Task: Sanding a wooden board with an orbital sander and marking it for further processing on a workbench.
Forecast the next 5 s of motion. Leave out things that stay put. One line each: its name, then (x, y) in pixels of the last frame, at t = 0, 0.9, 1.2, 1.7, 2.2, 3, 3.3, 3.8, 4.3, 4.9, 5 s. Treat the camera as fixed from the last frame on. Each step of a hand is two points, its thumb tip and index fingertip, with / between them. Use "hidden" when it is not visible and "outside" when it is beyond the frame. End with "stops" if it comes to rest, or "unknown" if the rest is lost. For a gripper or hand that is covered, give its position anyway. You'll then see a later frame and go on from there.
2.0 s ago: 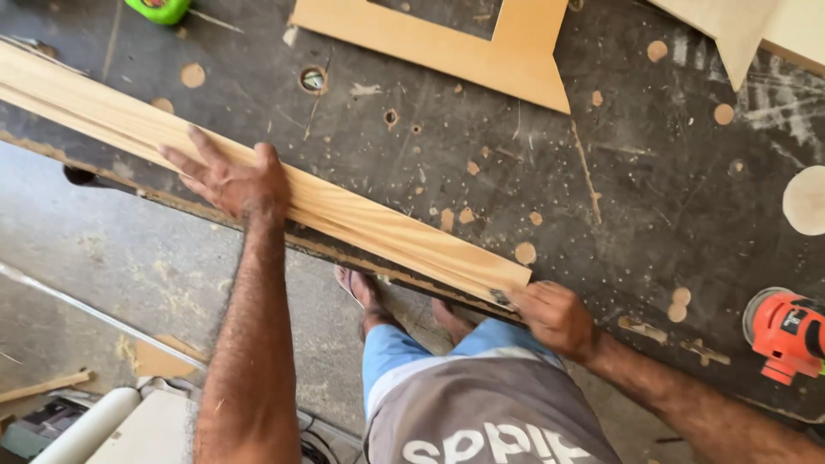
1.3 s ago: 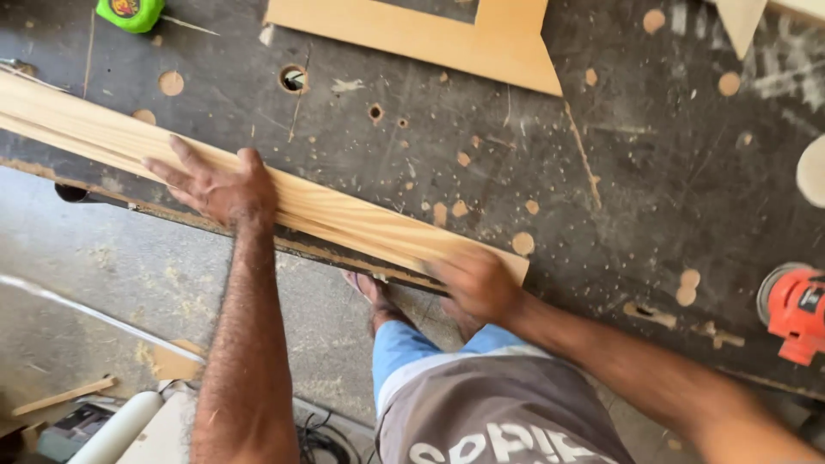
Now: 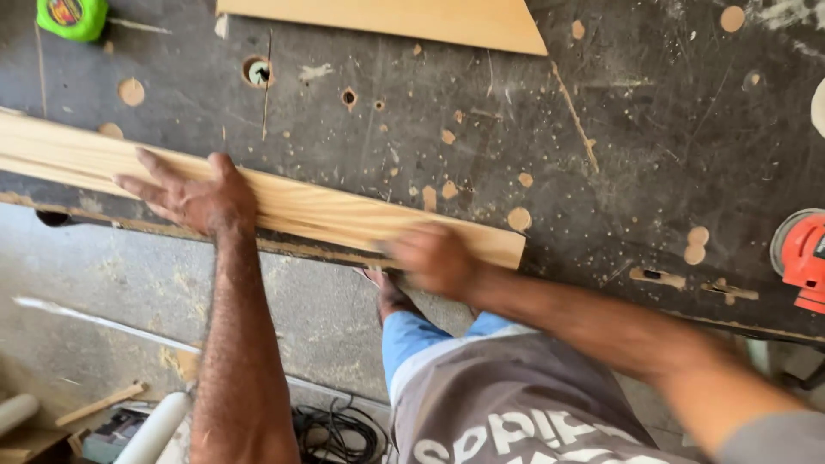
long pine board with groove: (165, 178) (283, 211) (251, 198) (315, 206) (334, 230) (289, 206) (251, 212) (208, 194) (210, 203) (237, 204) (247, 204)
metal blade tool wrapped with sandpaper: (389, 247) (436, 255) (431, 250) (363, 232) (183, 183) outside (84, 167) outside (13, 148) (32, 147) (79, 158)
left hand: (213, 156)/(134, 155) (326, 239)/(269, 234) (346, 282)/(345, 277) (408, 245)/(404, 252) (398, 261)/(395, 276) (340, 255)/(340, 258) (257, 214)/(256, 248) (214, 219)/(242, 236) (211, 218)/(232, 236) (235, 217)/(246, 233) (235, 217)/(246, 223)
right hand: (407, 261)/(377, 246) (434, 265)/(426, 260) (432, 259)/(421, 254) (354, 245)/(358, 241) (174, 196)/(190, 195) outside (63, 181)/(68, 178) outside outside (7, 159)/(29, 158) (57, 171)/(69, 166)

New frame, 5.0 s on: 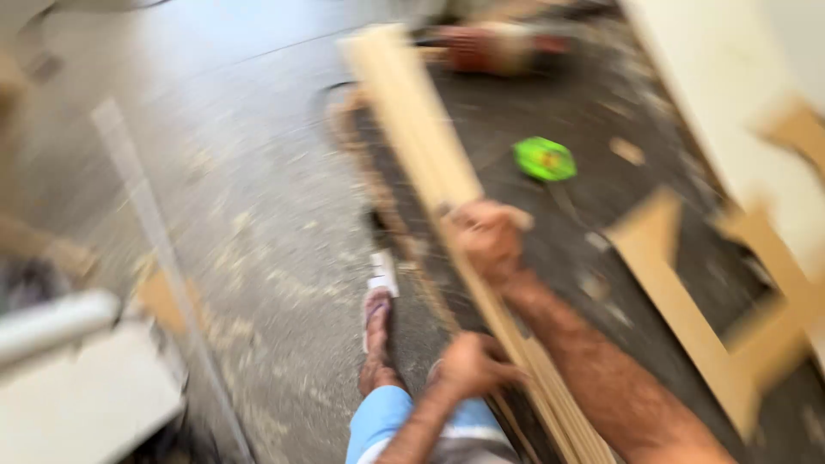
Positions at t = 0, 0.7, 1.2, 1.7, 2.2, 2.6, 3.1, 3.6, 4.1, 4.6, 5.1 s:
long pine board with groove: (541, 374) (526, 378) (559, 379) (535, 391) (545, 404) (563, 424) (600, 434) (616, 442) (664, 460) stops
metal blade tool wrapped with sandpaper: (451, 215) (675, 432) (675, 432) (675, 432) (675, 432) (675, 432) (675, 415) (710, 411) stops
large wooden letter E: (773, 296) (773, 296) (773, 296) (773, 296) (773, 296) (773, 296) (773, 296) (773, 296) (777, 289) (742, 318) outside
left hand: (531, 378)/(508, 369) (508, 401)/(559, 368) (550, 354)/(585, 347) (466, 362)/(529, 322) (486, 373)/(547, 340) (528, 402)/(557, 366) (593, 418)/(606, 367) (600, 417)/(588, 370) (713, 462)/(713, 439) (802, 443)/(802, 337) outside
right hand: (448, 222)/(450, 220) outside outside outside outside outside (678, 448)/(684, 445) outside (757, 419)/(766, 411) (673, 446)/(669, 443) (815, 435)/outside

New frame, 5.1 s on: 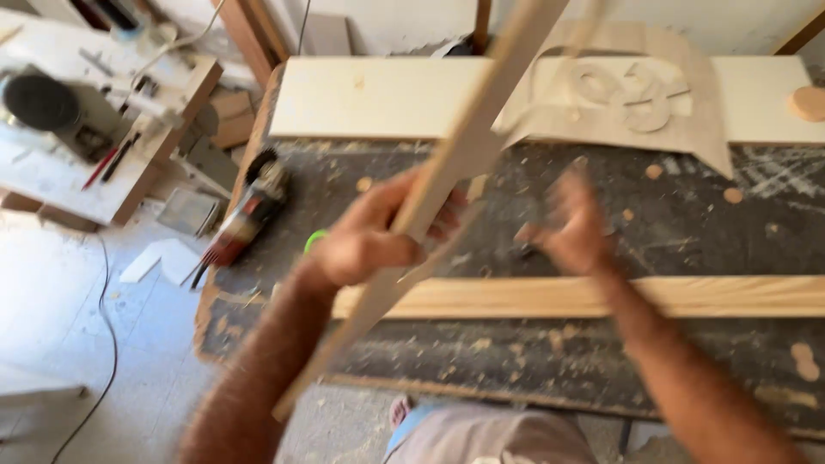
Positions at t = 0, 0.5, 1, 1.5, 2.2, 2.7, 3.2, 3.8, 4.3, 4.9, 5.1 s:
large wooden letter E: (451, 161) (362, 217) (337, 235) (338, 249) (331, 260) (327, 270) (327, 264) (322, 276) (321, 291) (357, 258) (364, 241)
left hand: (418, 261)/(460, 193) (206, 378)/(283, 303) (280, 295)/(271, 271) (286, 297)/(273, 287) (284, 296)/(274, 289) (276, 305)/(269, 299) (285, 296)/(277, 284) (321, 295)/(248, 287) (327, 304)/(255, 296) (324, 285)/(248, 287) (342, 297)/(282, 290)
right hand: (522, 232)/(554, 184) (471, 267)/(466, 228) (430, 278)/(430, 262) (430, 284)/(433, 277) (421, 282)/(422, 274) (492, 298)/(505, 274) (487, 312)/(492, 291) (484, 315)/(492, 299) (531, 273)/(530, 306) (490, 321)/(504, 311) (484, 308)/(498, 300)

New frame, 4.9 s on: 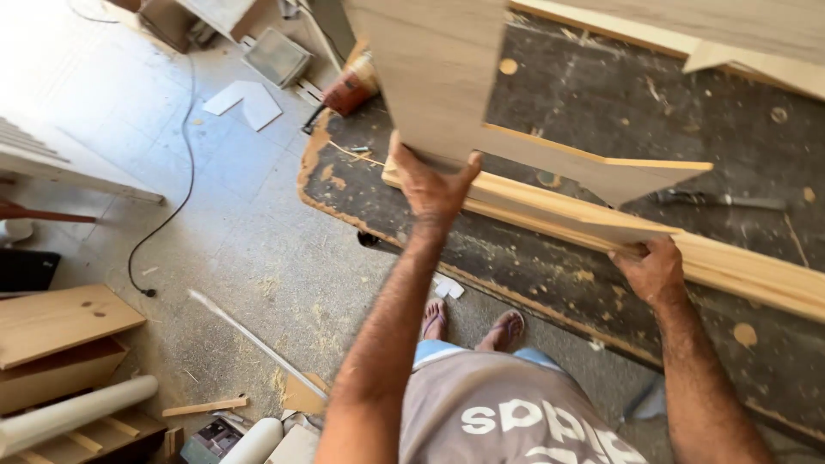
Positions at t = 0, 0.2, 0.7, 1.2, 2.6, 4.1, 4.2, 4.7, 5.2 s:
large wooden letter E: (496, 142) (507, 126) (475, 140) (468, 140) (451, 165) (499, 167) (501, 168) (489, 163) (491, 164)
left hand: (476, 154)/(398, 131) (481, 175)/(418, 149) (464, 177)/(409, 156) (452, 174)/(403, 151) (451, 190)/(381, 154) (444, 200)/(398, 158) (420, 186)/(383, 140) (431, 129)/(399, 115) (431, 134)/(400, 122)
right hand: (608, 253)/(625, 247) (607, 238)/(623, 235) (599, 230)/(611, 243) (591, 228)/(604, 233) (627, 206)/(617, 192) (455, 226)/(475, 192) (451, 224)/(474, 194) (426, 212)/(472, 150) (403, 187)/(455, 158)

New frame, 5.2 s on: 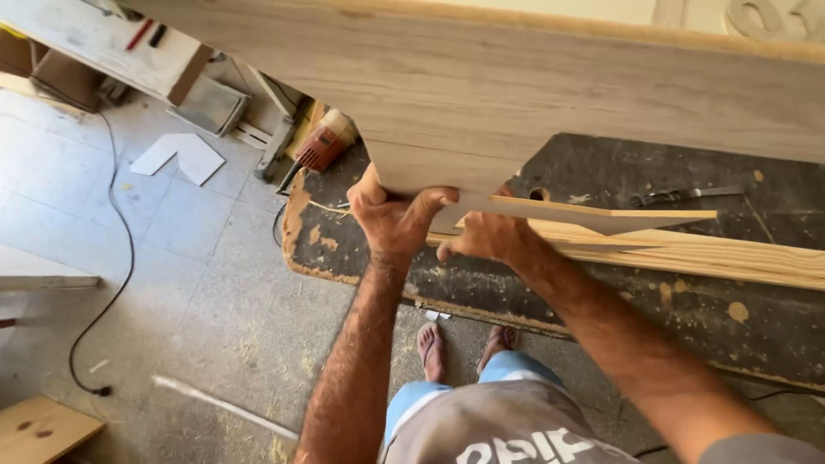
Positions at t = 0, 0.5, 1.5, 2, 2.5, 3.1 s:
large wooden letter E: (496, 204) (460, 189) (484, 186) (555, 190) stops
wooden ampersand cutout: (773, 18) (773, 18) (773, 18) (773, 18) (750, 66) (715, 249)
left hand: (453, 197)/(412, 187) (424, 207)/(360, 151) (593, 259)/(570, 189) (588, 253)/(563, 198) (647, 309)/(631, 297) (764, 296)/(762, 296)
right hand: (405, 239)/(454, 201) (465, 270)/(480, 216) (602, 402)/(604, 394) (742, 156)/(752, 138) (757, 109)/(763, 102) (791, 341)/(821, 301)

